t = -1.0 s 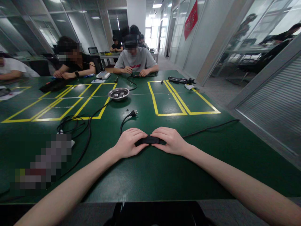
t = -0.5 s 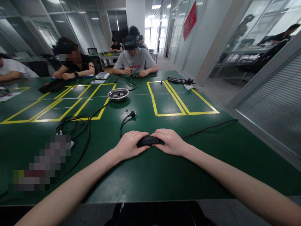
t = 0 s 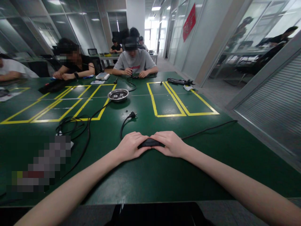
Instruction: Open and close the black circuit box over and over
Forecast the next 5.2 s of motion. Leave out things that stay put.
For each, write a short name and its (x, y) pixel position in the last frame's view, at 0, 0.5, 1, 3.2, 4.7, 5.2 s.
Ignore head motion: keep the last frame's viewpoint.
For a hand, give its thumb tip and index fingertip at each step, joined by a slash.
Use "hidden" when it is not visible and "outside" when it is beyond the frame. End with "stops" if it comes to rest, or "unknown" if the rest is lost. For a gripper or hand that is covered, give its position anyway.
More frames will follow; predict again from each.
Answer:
black circuit box lid: (150, 141) (149, 142) (150, 140) (201, 109) stops
black circuit box base: (150, 145) (151, 147) (150, 144) (198, 114) stops
right hand: (152, 146)/(149, 141) (155, 146)/(149, 144) (152, 144)/(149, 140) (201, 111)/(205, 111) (194, 115)/(201, 114) unknown

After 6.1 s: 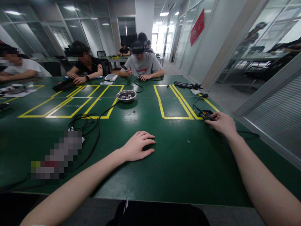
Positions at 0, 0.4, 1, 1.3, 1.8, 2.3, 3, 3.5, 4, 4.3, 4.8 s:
black circuit box lid: (208, 112) (209, 112) (203, 116) (165, 134) (157, 138) (155, 136) (155, 136) (155, 136) (155, 137) (155, 136) (152, 134)
black circuit box base: (205, 117) (205, 118) (198, 119) (163, 143) (159, 159) stops
green circuit board with black power cord: (209, 114) (212, 113) (201, 116) (162, 138) (157, 146) (157, 141) (155, 143) (155, 144) (155, 145) (155, 147) (154, 144)
left hand: (154, 151)/(157, 145) (154, 151)/(157, 145) (154, 151)/(156, 145) (156, 151)/(157, 139) (156, 158)/(155, 145) (153, 144)/(155, 140) (150, 145)/(150, 143) (151, 147)/(152, 144) (152, 155)/(150, 144) (153, 155)/(151, 138) (153, 152)/(150, 134)

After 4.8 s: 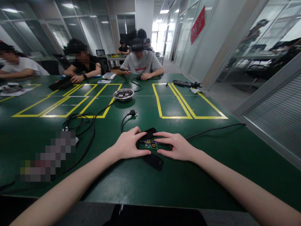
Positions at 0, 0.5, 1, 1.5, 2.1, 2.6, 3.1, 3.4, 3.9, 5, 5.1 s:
black circuit box lid: (149, 134) (152, 133) (152, 133) (152, 133) (152, 133) (152, 133) (152, 133) (152, 135) (154, 136) (155, 139) (155, 140)
black circuit box base: (153, 161) (154, 154) (156, 155) (156, 155) (156, 155) (156, 155) (156, 149) stops
green circuit board with black power cord: (151, 144) (151, 142) (156, 152) (154, 150) (155, 151) (156, 150) (155, 145) stops
left hand: (150, 152)/(147, 134) (146, 141)/(147, 137) (143, 150)/(144, 152) (141, 150)/(142, 152) (144, 150)/(141, 154) (144, 149)/(141, 154) (143, 146)/(143, 149) (150, 153)/(151, 131) (149, 152)/(151, 128) (150, 150)/(152, 139) (150, 150)/(151, 140)
right hand: (158, 152)/(153, 143) (157, 147)/(153, 138) (166, 145)/(173, 152) (163, 143)/(169, 150) (161, 142)/(167, 148) (161, 140)/(163, 143) (162, 136)/(158, 131) (160, 137)/(155, 135) (162, 137)/(157, 133) (162, 141)/(159, 139) (162, 144)/(159, 141)

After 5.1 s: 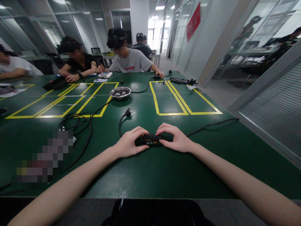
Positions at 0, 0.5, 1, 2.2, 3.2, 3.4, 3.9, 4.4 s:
black circuit box lid: (152, 137) (151, 140) (151, 140) (153, 141) (152, 145) (153, 142) (151, 139) (148, 138)
left hand: (148, 146)/(149, 137) (148, 145)/(149, 140) (150, 145)/(152, 137) (151, 147)/(151, 138) (153, 149)/(152, 143) (153, 150)/(150, 140) (152, 146)/(147, 141) (150, 143)/(149, 134)
right hand: (160, 140)/(157, 138) (156, 145)/(152, 140) (153, 144)/(150, 139) (154, 145)/(153, 142) (155, 153)/(149, 142) (156, 147)/(153, 141) (155, 145)/(150, 139) (156, 143)/(145, 135)

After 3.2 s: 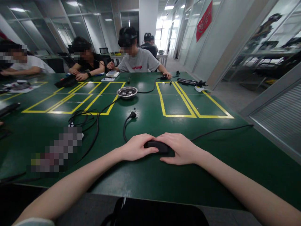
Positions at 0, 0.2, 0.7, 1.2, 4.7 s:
black circuit box lid: (158, 146) (158, 143) (156, 140) (153, 138) (212, 115)
black circuit box base: (158, 151) (158, 147) (156, 145) (152, 143) (203, 117)
left hand: (158, 150)/(157, 144) (158, 151)/(155, 141) (157, 147)/(152, 142) (155, 143)/(155, 135) (153, 146)/(155, 139)
right hand: (160, 154)/(154, 143) (161, 148)/(158, 142) (160, 146)/(155, 140) (161, 144)/(150, 135) (204, 116)/(209, 115)

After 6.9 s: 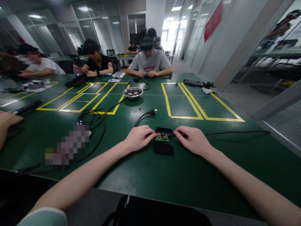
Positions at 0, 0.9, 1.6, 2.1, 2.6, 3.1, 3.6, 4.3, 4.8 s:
black circuit box lid: (164, 131) (164, 131) (164, 131) (164, 131) (164, 134) (164, 137) stops
green circuit board with black power cord: (162, 137) (164, 149) stops
left hand: (155, 134)/(154, 136) (150, 148)/(150, 148) (152, 149)/(148, 151) (152, 145)/(149, 147) (159, 156)/(162, 130) (158, 155)/(163, 132) (159, 154)/(164, 132) (158, 154)/(163, 132) (159, 153)/(163, 135)
right hand: (174, 133)/(177, 138) (177, 142)/(189, 151) (173, 145)/(183, 152) (169, 139)/(174, 145) (168, 138)/(166, 133) (170, 137)/(167, 135) (169, 138)/(166, 136) (170, 138)/(167, 137) (170, 141)/(167, 138)

